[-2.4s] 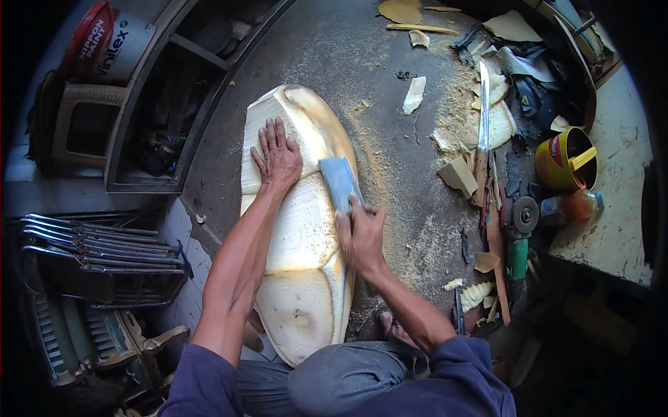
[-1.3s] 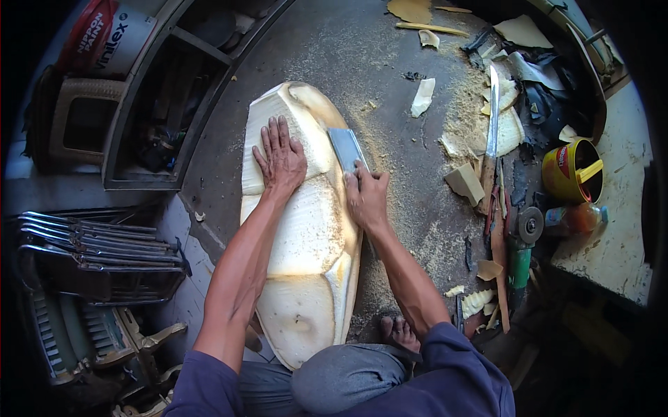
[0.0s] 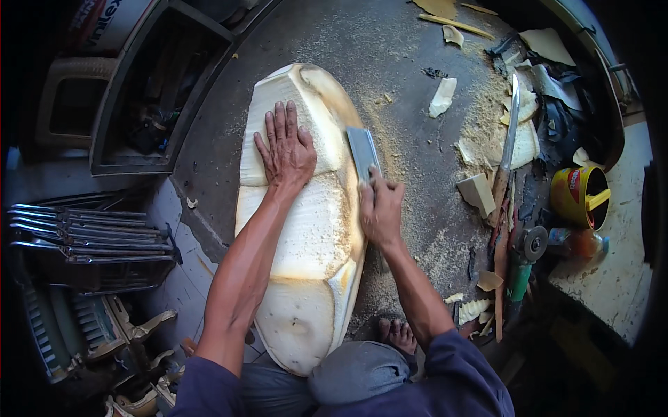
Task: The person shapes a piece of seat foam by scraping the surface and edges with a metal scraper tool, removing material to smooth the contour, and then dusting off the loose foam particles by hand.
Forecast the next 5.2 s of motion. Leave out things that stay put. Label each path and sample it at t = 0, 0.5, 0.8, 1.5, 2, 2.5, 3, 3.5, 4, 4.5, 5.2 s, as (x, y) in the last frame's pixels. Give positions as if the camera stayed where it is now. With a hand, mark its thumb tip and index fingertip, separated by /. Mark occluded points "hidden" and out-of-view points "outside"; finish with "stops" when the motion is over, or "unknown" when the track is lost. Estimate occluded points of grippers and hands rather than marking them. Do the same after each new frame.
cream motorcycle seat foam: (303, 217) (316, 204) (319, 204) (321, 204) (322, 204) (322, 205) (323, 206) (312, 206) (316, 203) stops
flat metal scraper: (368, 173) (387, 215) (394, 263) (396, 237) (392, 260) (390, 215) (385, 177) (378, 209) (388, 254) (387, 255) (378, 232)
left hand: (303, 130)/(289, 102) (300, 108)/(281, 86) (292, 113)/(273, 92) unknown
right hand: (368, 189)/(374, 177) (387, 228)/(388, 211) (392, 257)/(394, 238) (399, 245)/(397, 239) (395, 255)/(396, 235) (389, 226)/(390, 206) (387, 204)/(386, 188) (385, 231)/(386, 210) (385, 263)/(387, 239) (389, 262)/(390, 240) (383, 247)/(383, 226)

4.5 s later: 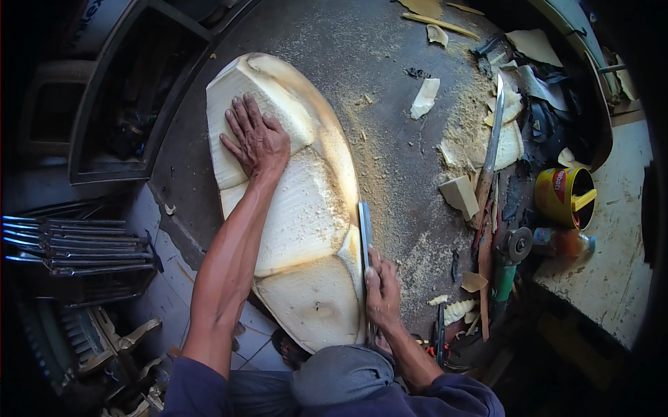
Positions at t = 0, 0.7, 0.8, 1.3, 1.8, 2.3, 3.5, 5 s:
cream motorcycle seat foam: (291, 204) (290, 204) (295, 203) (298, 205) (294, 205) (173, 304) (214, 270) (242, 287)
flat metal scraper: (367, 259) (358, 235) (370, 265) (445, 241) (425, 319) (342, 305) (467, 255) (372, 239)
left hand: (267, 117)/(248, 95) (262, 113)/(244, 92) (266, 114)/(248, 92) (271, 127)/(249, 104) (380, 319)/(369, 309) (265, 381)/(240, 361) (222, 286)/(205, 268) (268, 247)/(256, 219)
right hand: (370, 265)/(371, 243) (364, 250)/(363, 229) (366, 265)/(366, 242) (443, 241)/(450, 222) (420, 343)/(428, 326) (366, 304)/(367, 291) (476, 276)/(473, 277) (396, 293)/(387, 260)

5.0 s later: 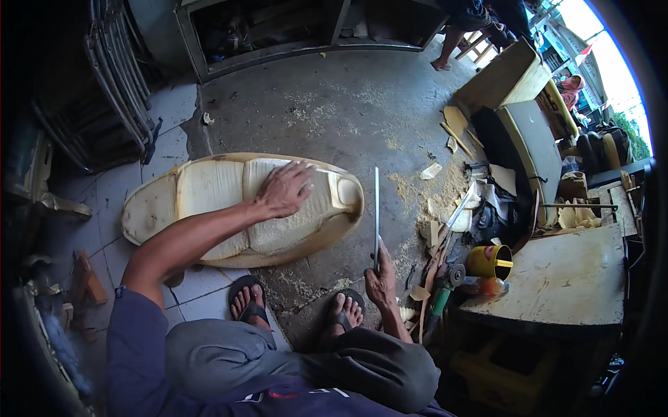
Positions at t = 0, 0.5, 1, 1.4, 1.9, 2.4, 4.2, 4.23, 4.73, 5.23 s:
flat metal scraper: (377, 221) (349, 218) (354, 169) (357, 177) (358, 211) (367, 239) (366, 188) (360, 200) (362, 194) (348, 179)
left hand: (306, 187)/(305, 164) (328, 197)/(324, 168) (333, 192)/(328, 163) (335, 195)/(330, 166) (334, 200)/(329, 170) unknown
right hand: (373, 269)/(381, 240) (356, 263)/(355, 233) (359, 233)/(357, 203) (366, 239)/(362, 208) (366, 265)/(361, 233) (368, 281)/(367, 249) (375, 245)/(370, 216) (372, 252)/(366, 223) (374, 243)/(366, 216) (363, 231)/(356, 207)

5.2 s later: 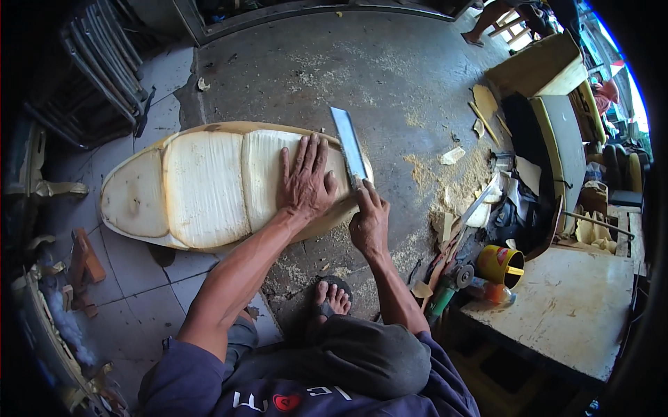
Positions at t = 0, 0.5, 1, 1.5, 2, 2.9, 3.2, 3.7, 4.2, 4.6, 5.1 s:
cream motorcycle seat foam: (228, 186) (232, 185) (235, 187) (233, 187) (234, 188) (246, 184) (244, 184) (243, 183) (244, 181) (241, 185) (240, 186)
flat metal scraper: (352, 152) (352, 152) (346, 151) (347, 154) (339, 162) (378, 176) (374, 178) (377, 179) (373, 172) (333, 170) (339, 167)
right hand: (363, 213)/(357, 186) (358, 207)/(356, 178) (356, 201)/(351, 172) (348, 208)/(348, 176) (349, 221)/(345, 189) (361, 221)/(371, 193) (357, 225)/(366, 194) (361, 221)/(369, 193) (361, 221)/(367, 190) (333, 233)/(334, 200) (339, 223)/(340, 192)

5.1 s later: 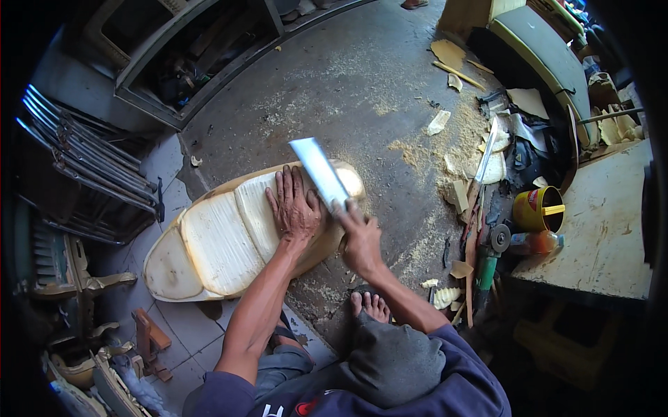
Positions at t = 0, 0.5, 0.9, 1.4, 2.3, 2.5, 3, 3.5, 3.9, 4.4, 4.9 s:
flat metal scraper: (326, 181) (341, 173) (353, 168) (346, 168) (371, 214) (347, 150) (368, 183) (389, 209) (393, 218) (373, 177) (357, 153)
left hand: (311, 194)/(293, 168) (311, 192)/(294, 167) (312, 190)/(296, 165) (309, 192)/(293, 166) (312, 197)/(294, 170) (321, 190)/(303, 162) (322, 195)/(303, 168) (330, 189)/(312, 163) (328, 189)/(311, 163) (327, 188)/(308, 161) (320, 175)/(300, 151)
right hand: (348, 232)/(336, 204) (360, 223)/(349, 194) (367, 213)/(358, 185) (363, 216)/(353, 184) (388, 254)/(374, 224) (378, 195)/(364, 165) (404, 230)/(387, 204) (417, 256)/(402, 227) (418, 265)/(405, 235) (403, 222)/(391, 193) (386, 194)/(374, 165)

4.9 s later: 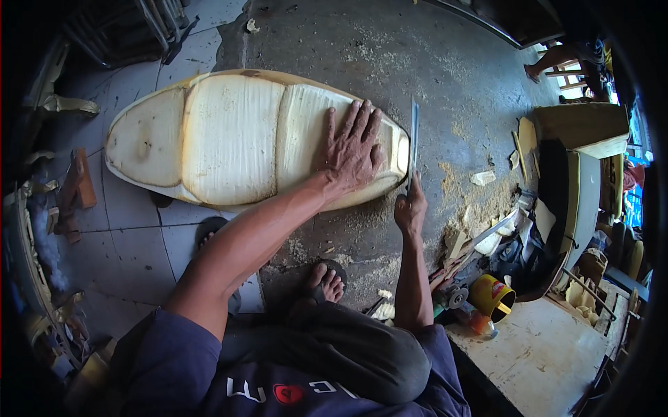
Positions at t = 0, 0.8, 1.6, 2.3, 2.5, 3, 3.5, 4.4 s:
cream motorcycle seat foam: (254, 140) (250, 138) (254, 138) (250, 142) (260, 139) (273, 144) (252, 135) (264, 120)
flat metal scraper: (413, 148) (414, 139) (414, 151) (400, 199) (414, 130) (426, 253) stops
left hand: (376, 143)/(377, 108) (376, 141)/(375, 105) (377, 145)/(376, 108) (368, 150)/(367, 113) (373, 145)/(375, 107) (348, 130)/(349, 93) (124, 165)/(139, 172) (87, 173)/(109, 168)
right hand: (403, 197)/(412, 166) (407, 186)/(412, 155) (404, 202)/(413, 172) (384, 246)/(393, 219) (409, 183)/(414, 151) (376, 217)/(409, 207) (268, 228)/(272, 200) (338, 147)/(343, 101)

